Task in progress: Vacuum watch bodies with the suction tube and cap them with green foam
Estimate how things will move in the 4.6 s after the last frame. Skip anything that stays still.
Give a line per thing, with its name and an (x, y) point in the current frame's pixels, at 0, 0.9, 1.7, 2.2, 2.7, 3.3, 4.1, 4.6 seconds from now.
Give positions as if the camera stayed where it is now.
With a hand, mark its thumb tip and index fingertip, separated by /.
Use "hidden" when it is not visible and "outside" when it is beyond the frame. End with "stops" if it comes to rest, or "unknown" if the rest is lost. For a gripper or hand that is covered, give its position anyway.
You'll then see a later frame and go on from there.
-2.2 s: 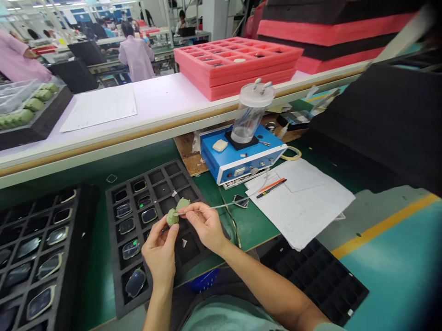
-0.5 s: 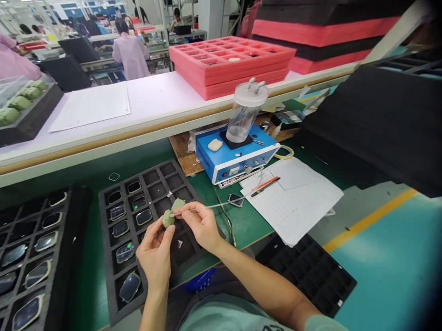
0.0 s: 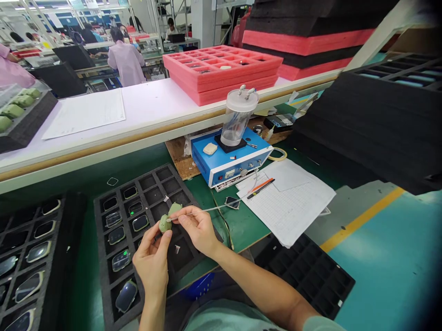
green smartwatch body: (165, 223) (165, 224) (152, 228) (149, 228) (149, 235) (156, 230) (158, 236) (156, 239)
thin clear suction tube: (224, 205) (224, 206) (230, 219) (227, 228) stops
orange pry stick: (261, 186) (261, 186) (261, 186) (261, 186) (259, 190) (257, 194) (283, 186) (157, 253)
left hand: (169, 230)/(161, 222) (170, 231)/(161, 223) (163, 226)/(150, 217) (150, 228)/(155, 221) (139, 235)/(158, 224) (144, 225)/(162, 218) (147, 228)/(164, 227) (147, 230)/(164, 230)
right hand: (178, 216)/(175, 218) (178, 216)/(175, 218) (261, 198)/(256, 199) (260, 186)/(258, 190) unknown

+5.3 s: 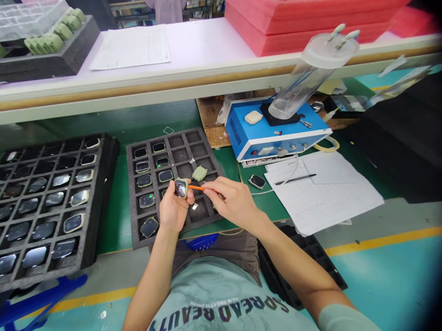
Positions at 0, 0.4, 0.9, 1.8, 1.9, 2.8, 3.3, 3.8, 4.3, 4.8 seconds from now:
green smartwatch body: (181, 188) (183, 187) (170, 189) hidden hidden hidden hidden hidden hidden hidden
green smartwatch body: (200, 173) (200, 173) (200, 173) (199, 172) (196, 171) (204, 184) (203, 180) (203, 183) stops
thin clear suction tube: (256, 194) (256, 194) (256, 194) (267, 193) (267, 192) (267, 194) (271, 193) stops
orange pry stick: (198, 188) (200, 188) (197, 214) (262, 182) (262, 181) (250, 181) (257, 177) (244, 185) (240, 187) (236, 188)
left hand: (173, 179)/(189, 182) (175, 178)/(190, 182) (176, 186)/(172, 180) (200, 175)/(198, 171) (199, 174)/(197, 170) (200, 192)/(201, 176) (200, 182)/(198, 181) stops
right hand: (206, 190)/(199, 190) (209, 189)/(204, 189) (198, 209)/(199, 209) (222, 177)/(219, 174) (221, 177)/(218, 174) (215, 179)/(213, 181) (216, 180)/(214, 184) (215, 186)/(210, 186) (214, 184)/(206, 183) (210, 188)/(204, 183)

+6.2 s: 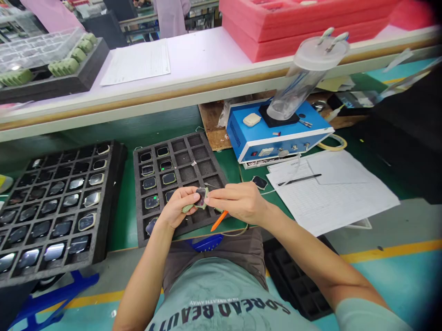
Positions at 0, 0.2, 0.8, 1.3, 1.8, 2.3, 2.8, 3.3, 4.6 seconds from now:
green smartwatch body: (200, 197) (200, 197) (199, 196) (203, 193) (202, 189) (204, 182) (203, 182) (193, 184) (201, 188)
thin clear suction tube: (264, 193) (263, 193) (261, 195) (266, 192) (261, 193) (258, 194) (256, 195) hidden (275, 187)
orange pry stick: (220, 220) (221, 219) (222, 216) (225, 184) (216, 184) (233, 174) (234, 174) hidden (213, 184)
left hand: (202, 195)/(202, 199) (202, 195)/(202, 200) (200, 195)/(201, 198) (204, 195)/(206, 191) (205, 191)/(208, 190) (202, 189)/(199, 182) (202, 191)/(197, 179) (188, 185)/(190, 180) (198, 188)/(200, 182)
right hand: (215, 200)/(206, 204) (215, 200)/(204, 204) (215, 200)/(203, 200) (210, 196)/(208, 198) (210, 190)/(213, 199) (206, 180)/(206, 179) (206, 179)/(207, 178) unknown

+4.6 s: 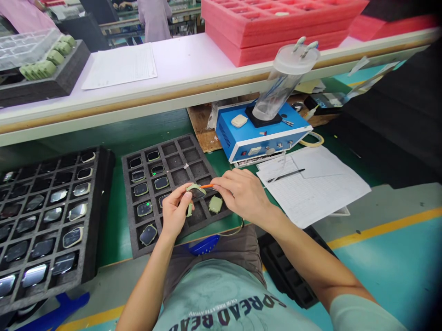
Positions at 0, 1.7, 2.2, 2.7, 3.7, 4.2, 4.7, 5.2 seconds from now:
green smartwatch body: (195, 191) hidden outside hidden hidden hidden hidden hidden
green smartwatch body: (215, 204) hidden hidden hidden (220, 199) (213, 209) (174, 198) (172, 199)
thin clear suction tube: (267, 186) hidden hidden hidden (249, 186) (243, 195) stops
orange pry stick: (207, 187) (269, 166) stops

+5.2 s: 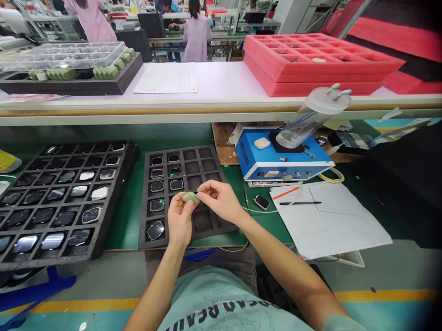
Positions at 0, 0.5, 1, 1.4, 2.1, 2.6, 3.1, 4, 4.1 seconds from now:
green smartwatch body: (191, 198) (191, 199) (192, 204) (195, 198) (205, 192) (210, 193) stops
thin clear suction tube: (256, 211) (256, 211) (256, 211) (256, 211) (263, 202) stops
left hand: (194, 200)/(186, 194) (195, 202)/(187, 195) (194, 205)/(191, 194) (198, 199)/(195, 189) (208, 196)/(200, 185) (213, 200)/(206, 188) stops
right hand: (198, 195)/(198, 194) (199, 198)/(198, 198) (195, 206)/(195, 197) (298, 214)/(303, 218) (224, 192)/(223, 192) (232, 194)/(225, 192) stops

